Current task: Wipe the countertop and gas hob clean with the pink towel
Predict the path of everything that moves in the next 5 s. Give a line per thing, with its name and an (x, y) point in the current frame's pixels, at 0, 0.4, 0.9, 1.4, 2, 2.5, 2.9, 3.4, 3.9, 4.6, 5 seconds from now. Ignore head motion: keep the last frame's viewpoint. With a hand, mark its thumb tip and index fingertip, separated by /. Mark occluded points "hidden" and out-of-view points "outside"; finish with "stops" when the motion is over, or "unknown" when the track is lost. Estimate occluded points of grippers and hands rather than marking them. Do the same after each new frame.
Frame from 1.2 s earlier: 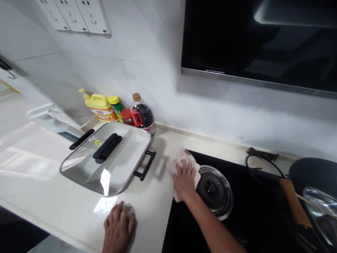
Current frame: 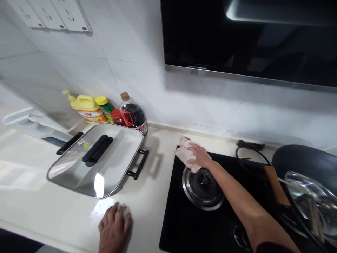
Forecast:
pink towel: (190, 154) (218, 162) (227, 194) (191, 216) (178, 186) (217, 221) (239, 189) (215, 159) (175, 160) (159, 235) outside
left hand: (126, 217)/(124, 210) (126, 214)/(125, 208) (128, 212)/(126, 205) (128, 213)/(126, 206) (128, 213)/(125, 206) (128, 212)/(126, 206) (127, 211)/(126, 206) (126, 215)/(124, 208) (127, 215)/(124, 209) (129, 216)/(129, 208) (108, 231)/(114, 222)
right hand: (187, 162)/(187, 149) (215, 162)/(217, 157) (222, 195)/(226, 190) (184, 222)/(186, 213) (170, 186)/(174, 175) (216, 217)/(218, 207) (237, 181)/(246, 178) (210, 158)/(211, 150) (166, 162)/(168, 152) (144, 247)/(149, 227) outside/(140, 228)

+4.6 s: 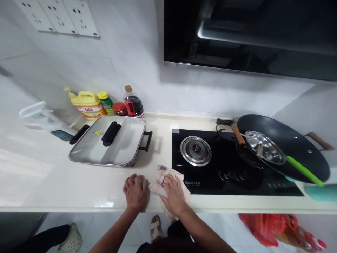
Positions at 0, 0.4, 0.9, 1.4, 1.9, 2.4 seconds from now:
pink towel: (170, 188) (158, 202) (180, 185) (191, 182) (210, 171) (173, 186)
left hand: (144, 181)/(142, 178) (132, 188)/(133, 186) (172, 195)/(175, 187) (197, 185)/(198, 180) (229, 182)/(224, 169) (189, 199)/(188, 180)
right hand: (160, 197)/(161, 185) (156, 196)/(155, 184) (230, 191)/(229, 190) (229, 190)/(235, 188) (229, 191)/(236, 188) (228, 194)/(235, 190)

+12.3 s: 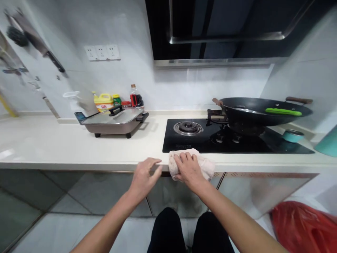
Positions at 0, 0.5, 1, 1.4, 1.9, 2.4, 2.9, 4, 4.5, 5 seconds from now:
pink towel: (192, 164) (187, 165) (181, 161) (227, 161) (299, 162) (255, 162) (187, 162) (284, 171) (188, 167) (190, 167)
left hand: (162, 168)/(163, 164) (166, 150)/(167, 150) (160, 145)/(159, 149) (162, 147)/(162, 150) (165, 144)/(163, 147) (168, 145)/(166, 149) (165, 145)/(163, 150) (167, 146)/(165, 151) (165, 152)/(166, 148) (189, 180)/(189, 158)
right hand: (175, 176)/(174, 157) (169, 173)/(170, 154) (169, 167)/(164, 158) (215, 172)/(210, 156) (285, 171)/(286, 157) (239, 171)/(237, 157) (173, 172)/(169, 155) (271, 170)/(267, 156) (177, 173)/(172, 157) (216, 150)/(213, 149)

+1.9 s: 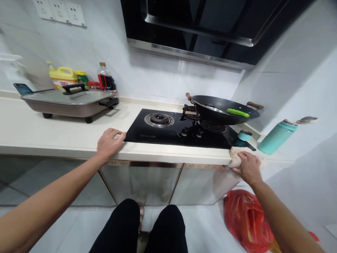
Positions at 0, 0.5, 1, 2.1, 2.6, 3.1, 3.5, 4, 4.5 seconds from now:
pink towel: (243, 158) (209, 157) (147, 154) (230, 165) (147, 159) (149, 159) (177, 160) (131, 157) (60, 153)
left hand: (124, 134)/(123, 137) (128, 135)/(127, 139) (125, 135)/(124, 140) (126, 136)/(125, 141) (121, 142)/(124, 138) (146, 171)/(149, 150) (178, 162)/(179, 152) (127, 168)/(131, 150) (54, 165)/(60, 146)
right hand: (233, 165)/(235, 154) (195, 164)/(195, 151) (131, 163)/(129, 146) (222, 164)/(221, 152) (135, 164)/(132, 148) (176, 143)/(175, 143) (192, 141)/(193, 145) (193, 143)/(193, 146) (191, 144)/(191, 145)

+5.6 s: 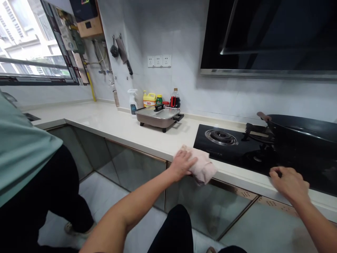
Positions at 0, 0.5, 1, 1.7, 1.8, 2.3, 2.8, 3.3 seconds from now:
pink towel: (197, 164) (156, 149) (195, 158) (201, 138) (203, 134) (225, 154) (229, 162) (170, 143)
left hand: (193, 173)/(197, 159) (158, 152)/(156, 141) (209, 162)/(202, 146) (208, 136)/(202, 129) (209, 132)/(200, 126) (241, 155)/(228, 144) (246, 167)/(236, 151) (176, 141)/(171, 135)

